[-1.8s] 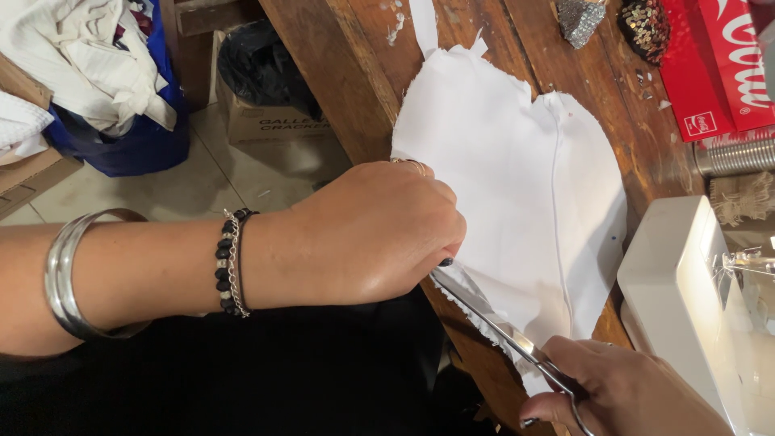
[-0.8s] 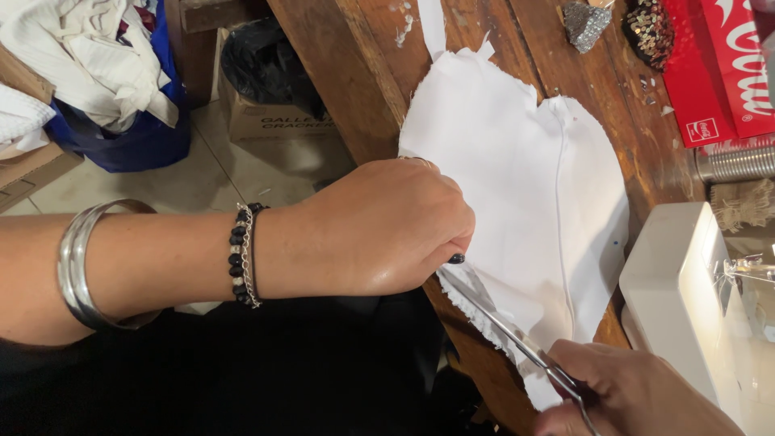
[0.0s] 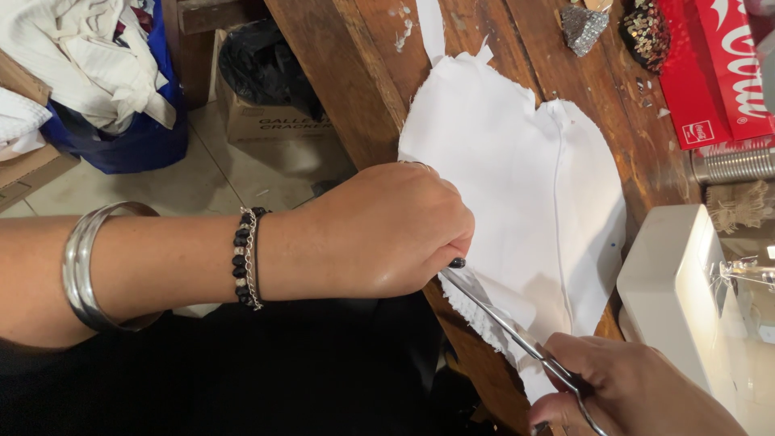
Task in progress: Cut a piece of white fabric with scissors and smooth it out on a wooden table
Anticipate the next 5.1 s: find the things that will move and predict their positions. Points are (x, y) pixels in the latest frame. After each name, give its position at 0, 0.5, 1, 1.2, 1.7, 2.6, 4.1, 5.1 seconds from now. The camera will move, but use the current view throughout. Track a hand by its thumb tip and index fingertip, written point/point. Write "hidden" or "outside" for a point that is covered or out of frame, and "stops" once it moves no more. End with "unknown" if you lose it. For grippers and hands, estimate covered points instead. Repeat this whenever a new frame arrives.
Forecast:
metal scissors: (530, 346) (531, 346) (523, 359) (526, 344) (529, 337) (520, 340) (517, 292) (715, 88)
left hand: (436, 237)/(415, 259) (444, 232)/(431, 254) (445, 231)/(427, 255) (440, 230)/(432, 251) (437, 228)/(438, 254) (442, 227)/(441, 247) (424, 263)/(416, 269) (414, 211)/(397, 230)
right hand: (526, 406)/(556, 412) (531, 411)/(573, 416) (549, 407)/(576, 402) (531, 412)/(546, 407) (550, 405)/(584, 411) (529, 399)/(554, 401) (465, 306)/(462, 288) (561, 104)/(551, 92)

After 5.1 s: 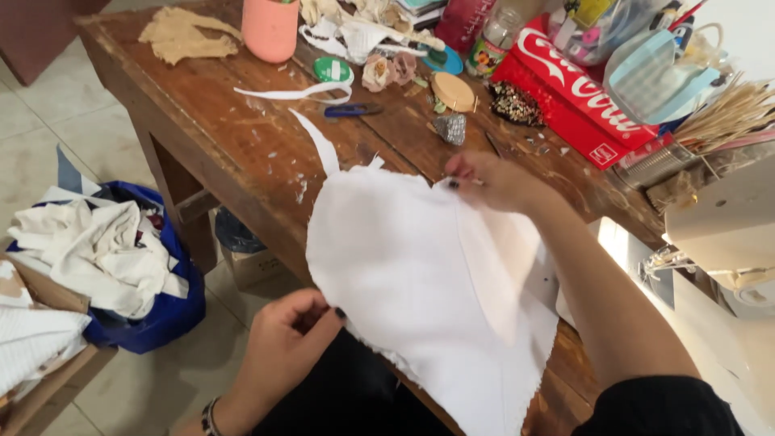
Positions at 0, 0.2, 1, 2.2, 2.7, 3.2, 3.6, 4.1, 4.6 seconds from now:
white fabric piece: (434, 279) (432, 275) (433, 263) (421, 269) (428, 267) (410, 258) (411, 273) (431, 234) (431, 238)
metal scissors: (502, 193) (515, 177) stops
left hand: (341, 309)/(334, 328) (333, 305)/(331, 320) (419, 171)/(413, 161) (366, 157)/(367, 151) (362, 147)/(364, 129) (316, 174)/(318, 173) (313, 153)/(319, 164) (345, 141)/(339, 145) (341, 127)/(347, 129)
right hand: (452, 186)/(445, 179) (450, 187)/(455, 181) (458, 190)/(453, 176) (410, 171)/(412, 170) (347, 215)/(340, 179) (329, 201)/(325, 167) (327, 227)/(323, 192) (285, 261)/(288, 182) (338, 244)/(287, 234)

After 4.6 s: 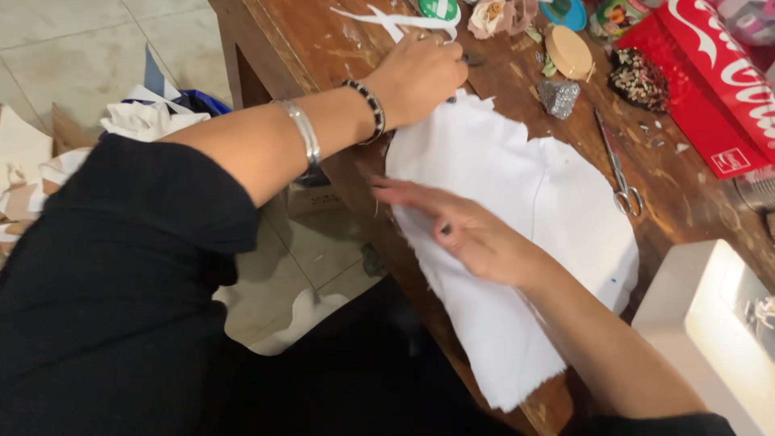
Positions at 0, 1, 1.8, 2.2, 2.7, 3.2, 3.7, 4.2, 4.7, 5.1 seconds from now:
white fabric piece: (509, 220) (514, 204) (514, 200) (511, 192) (522, 197) (528, 196) (527, 201) (527, 200) (518, 197) (508, 194)
left hand: (440, 78)/(445, 82) (457, 175)/(476, 143) (463, 157)/(473, 123) (449, 138)/(465, 103) (488, 297)/(503, 274) (494, 269)/(504, 264) (481, 295)/(518, 268) (502, 272)/(525, 253) (484, 306)/(507, 282) (489, 305)/(501, 289)
right hand: (445, 228)/(378, 195) (502, 320)/(486, 286) (514, 310)/(504, 293) (493, 303)/(478, 290) (537, 301)/(540, 277) (518, 310)/(510, 297) (543, 288)/(536, 282) (447, 381)/(464, 296) (451, 377)/(466, 314) (439, 390)/(450, 313)

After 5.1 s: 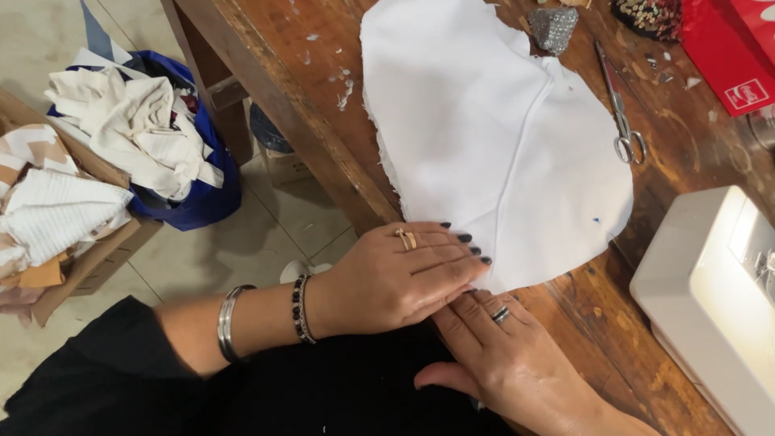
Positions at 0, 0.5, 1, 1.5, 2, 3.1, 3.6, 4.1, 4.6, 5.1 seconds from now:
white fabric piece: (490, 151) (486, 147) (488, 141) (495, 143) (488, 131) (490, 130) (490, 128) (479, 131) (457, 124) (451, 98)
left hand: (469, 286)/(482, 266) (402, 175)/(449, 185) (430, 81)/(429, 33) (438, 99)/(427, 30) (449, 98)/(454, 44) (410, 62)/outside (407, 66)/(408, 2) (408, 268)/(400, 261) (407, 279)/(424, 271) (424, 275)/(436, 252)
right hand: (417, 378)/(428, 294) (462, 308)/(483, 315) (479, 282)/(453, 257) (470, 279)/(459, 263) (460, 251)/(433, 232) (519, 254)/(502, 233) (523, 261)/(495, 245) (463, 235)/(475, 213) (466, 121)/(462, 116) (473, 126)/(450, 117)

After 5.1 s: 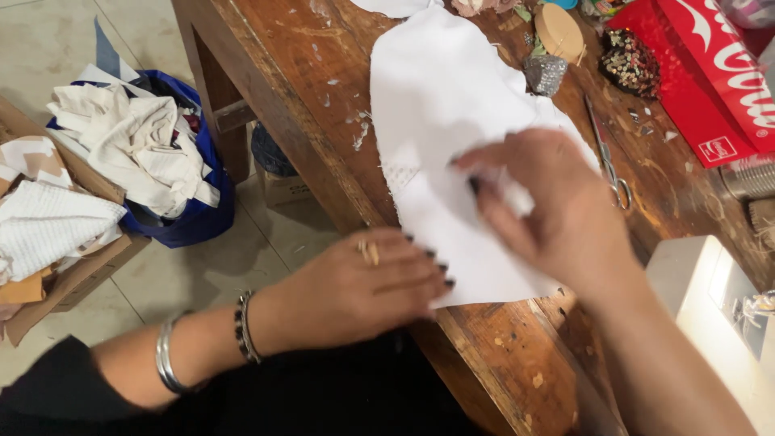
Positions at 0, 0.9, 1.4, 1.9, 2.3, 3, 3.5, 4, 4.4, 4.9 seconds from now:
white fabric piece: (466, 151) (508, 186) (513, 193) (525, 166) (501, 203) (495, 178) (495, 178) (492, 177) (488, 175) (484, 175)
left hand: (436, 313)/(447, 290) (434, 154)/(420, 162) (420, 127)/(487, 153) outside (496, 69)/(537, 57) (430, 246)/(440, 228) (398, 274)/(417, 242) (362, 126)/(393, 129) (354, 126)/(384, 127) (339, 84)/(346, 115)
right hand: (486, 177)/(464, 167) (594, 301)/(554, 246) (577, 305)/(552, 266) (571, 312)/(544, 264) (470, 175)/(487, 131) (480, 224)/(535, 149) (485, 241)/(477, 229) (484, 269)/(456, 251) (484, 272)/(457, 258) (487, 273)/(462, 259)

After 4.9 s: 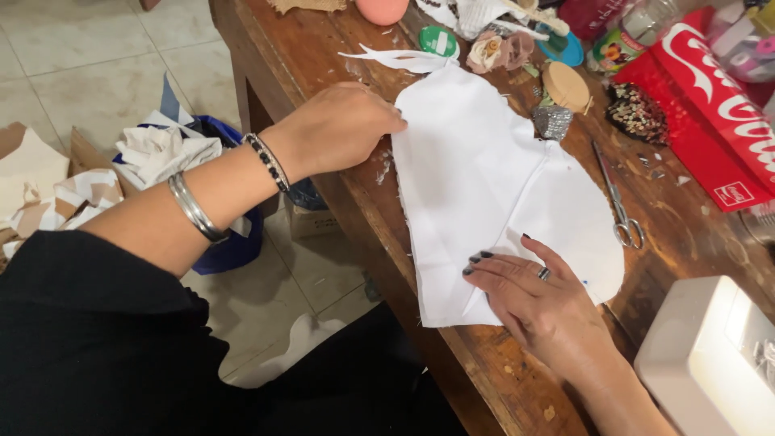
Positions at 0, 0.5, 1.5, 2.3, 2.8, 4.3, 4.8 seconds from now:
white fabric piece: (490, 200) (507, 196) (475, 212) (467, 234) (469, 221) (465, 225) (460, 224)
left hand: (366, 121)/(371, 147) (468, 235)/(488, 203) (460, 286)/(493, 239) (504, 227)/(511, 214) (539, 180)/(536, 183) (533, 184)/(538, 174) (522, 180)/(531, 177)
right hand: (493, 289)/(470, 275) (496, 289)/(472, 270) (520, 148)/(532, 150) (543, 158)/(548, 161) (550, 150)/(549, 151) (551, 153)/(550, 159) (564, 152)/(559, 158)

